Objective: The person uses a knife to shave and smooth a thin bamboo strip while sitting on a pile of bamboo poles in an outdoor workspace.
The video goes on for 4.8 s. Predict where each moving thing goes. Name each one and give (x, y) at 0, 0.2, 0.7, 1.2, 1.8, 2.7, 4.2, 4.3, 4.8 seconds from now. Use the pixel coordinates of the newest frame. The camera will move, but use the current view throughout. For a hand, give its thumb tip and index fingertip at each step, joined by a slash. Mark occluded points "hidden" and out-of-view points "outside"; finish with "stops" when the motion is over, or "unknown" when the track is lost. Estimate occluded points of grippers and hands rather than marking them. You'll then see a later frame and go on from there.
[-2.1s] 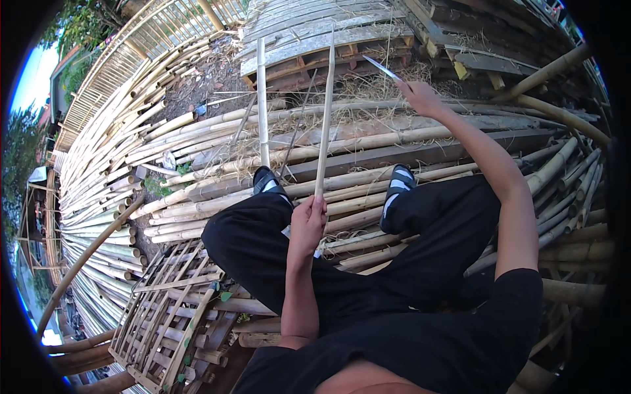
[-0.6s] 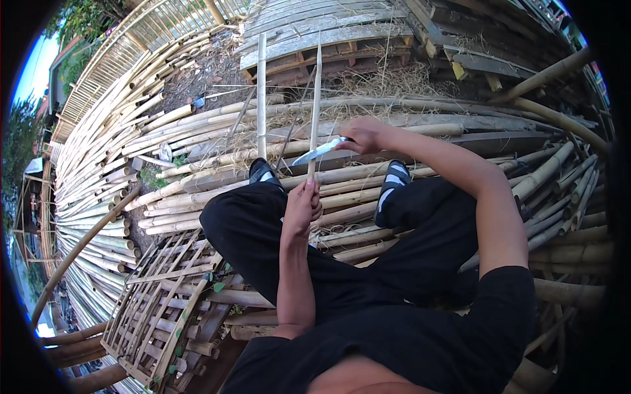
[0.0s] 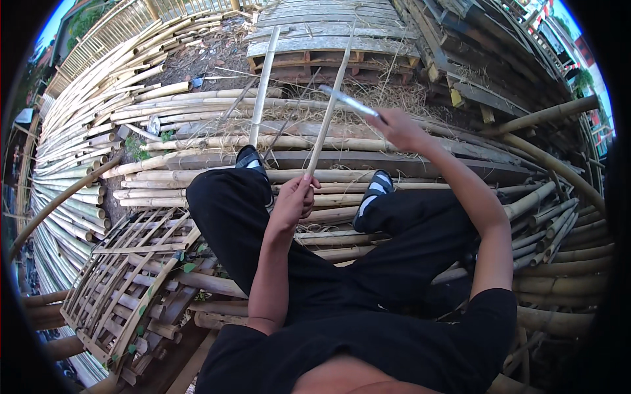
thin bamboo strip: (324, 128) (324, 125) (320, 134) (328, 130) (342, 173) stops
knife with black handle: (365, 109) (317, 165) (357, 111) (399, 73) (395, 69) (398, 67) (387, 85) stops
left hand: (307, 174)/(316, 187) (316, 179)/(319, 182) (315, 182)/(317, 191) (320, 178)/(325, 188) (322, 235)/(319, 228) (255, 209)/(239, 203) (251, 169)/(249, 176) (238, 176)/(236, 184) (260, 183)/(257, 191)
right hand: (366, 117)/(376, 124) (327, 173)/(335, 170) (360, 117)/(369, 124) (388, 81)/(397, 98) (380, 73)/(389, 89) (386, 70)/(392, 88) (376, 92)/(387, 109) stops

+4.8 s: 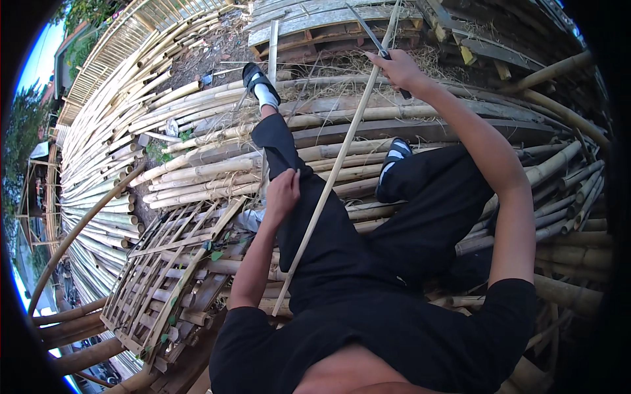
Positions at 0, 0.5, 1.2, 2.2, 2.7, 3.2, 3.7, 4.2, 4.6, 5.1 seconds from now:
thin bamboo strip: (347, 144) (343, 144) (340, 144) (330, 129) (308, 88) (319, 68) (330, 56) (347, 28) (348, 33) (346, 50)
knife with black handle: (381, 49) (375, 51) (372, 50) (371, 55) (324, 117) (321, 119) (330, 101) (342, 73) (346, 73) (419, 29)
left hand: (274, 166)/(273, 175) (259, 176)/(257, 187) (290, 179)/(285, 188) (313, 181)/(322, 184) (307, 148)/(310, 145) (313, 133)/(313, 132) (324, 111)/(324, 113) (338, 79)/(336, 85) (337, 86)/(334, 94) (339, 104)/(338, 111)
right hand: (369, 55)/(382, 71) (363, 58)/(379, 74) (360, 59)/(378, 73) (358, 57)/(366, 76) (331, 126)/(344, 125) (333, 126)/(344, 125) (342, 109)/(350, 108) (353, 81)/(361, 80) (363, 77)/(366, 75) (417, 38)/(422, 41)

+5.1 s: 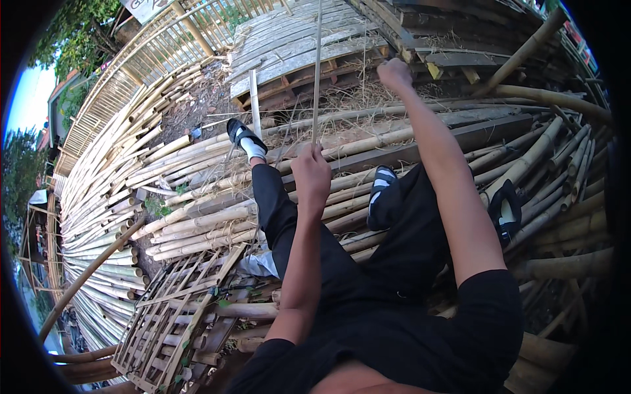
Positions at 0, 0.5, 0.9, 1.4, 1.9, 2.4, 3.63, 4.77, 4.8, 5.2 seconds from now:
thin bamboo strip: (317, 94) (323, 101) (315, 79) (315, 80) (310, 105) (310, 111) (312, 98) (325, 133) (324, 131) (304, 94)
knife with black handle: (384, 57) (371, 75) (330, 112) (325, 110) (346, 74) (345, 96) (330, 104) (348, 81) (346, 83) (325, 115)
left hand: (318, 145)/(318, 151) (319, 151)/(323, 152) (310, 133)/(315, 137) (312, 132)/(312, 134) (307, 160)/(311, 165) (305, 164)/(313, 172) (302, 152)/(310, 163) (317, 178)/(325, 182) (317, 173)/(325, 176) (304, 152)/(310, 156)
right hand: (383, 67)/(389, 68) (368, 86)/(383, 91) (335, 121)/(346, 115) (338, 114)/(342, 113) (355, 84)/(359, 83) (350, 106)/(360, 110) (339, 109)/(346, 110) (328, 88)/(336, 103) (326, 91)/(334, 106) (325, 122)/(338, 131)

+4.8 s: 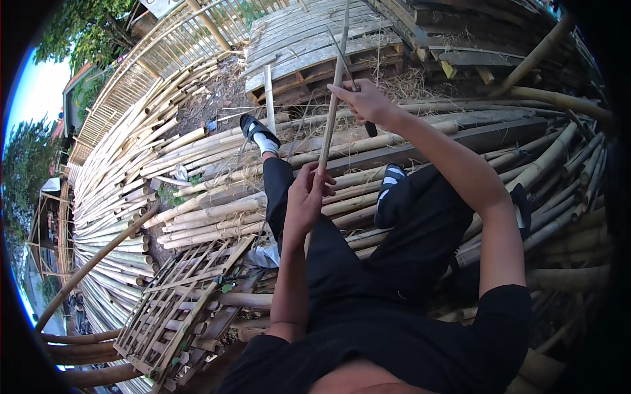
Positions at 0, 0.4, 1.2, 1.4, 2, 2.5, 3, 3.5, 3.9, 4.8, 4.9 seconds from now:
thin bamboo strip: (329, 126) (310, 90) (312, 95) (318, 113) (321, 105) (316, 143) (299, 132) (309, 126) (295, 151) (301, 150) (308, 147)
knife with black handle: (352, 79) (332, 110) (336, 86) (391, 46) (327, 124) (356, 87) (354, 101) (324, 137) (373, 72) (354, 101) (331, 134)
left hand: (321, 167)/(330, 170) (309, 146)/(315, 150) (311, 147)/(312, 149) (312, 171)/(316, 174) (312, 143)/(313, 146) (306, 186)/(307, 186) (299, 180)/(305, 184) (306, 176)/(309, 177) (295, 203)/(300, 207) (298, 204)/(302, 211) (302, 193)/(306, 200)
right hand: (332, 87)/(340, 101) (331, 117)/(345, 126) (350, 95)/(355, 95) (391, 62)/(398, 65) (342, 127)/(347, 125) (370, 91)/(375, 87) (362, 109)/(370, 109) (343, 136)/(347, 132) (381, 84)/(386, 84) (361, 108)/(369, 106) (344, 135)/(349, 131)

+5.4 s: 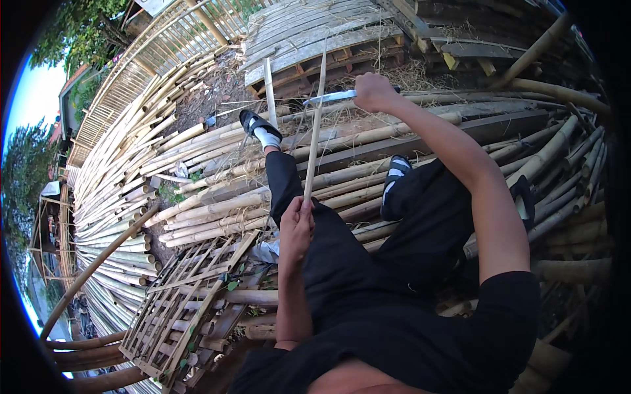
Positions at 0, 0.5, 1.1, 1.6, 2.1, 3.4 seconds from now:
thin bamboo strip: (314, 148) (305, 149) (307, 147) (321, 149) (309, 152) (334, 81)
knife with black handle: (345, 95) (326, 134) (360, 82) (345, 95) (339, 93) (347, 71)
left hand: (308, 201)/(314, 208) (303, 200)/(309, 208) (309, 194)/(314, 201) (318, 194)/(329, 198) (310, 198)/(321, 204) (352, 188)/(292, 133)
right hand: (359, 94)/(363, 91) (344, 137)/(348, 132) (357, 95)/(375, 100) (323, 99)/(331, 109) (332, 106)/(344, 108) (327, 75)/(339, 80)

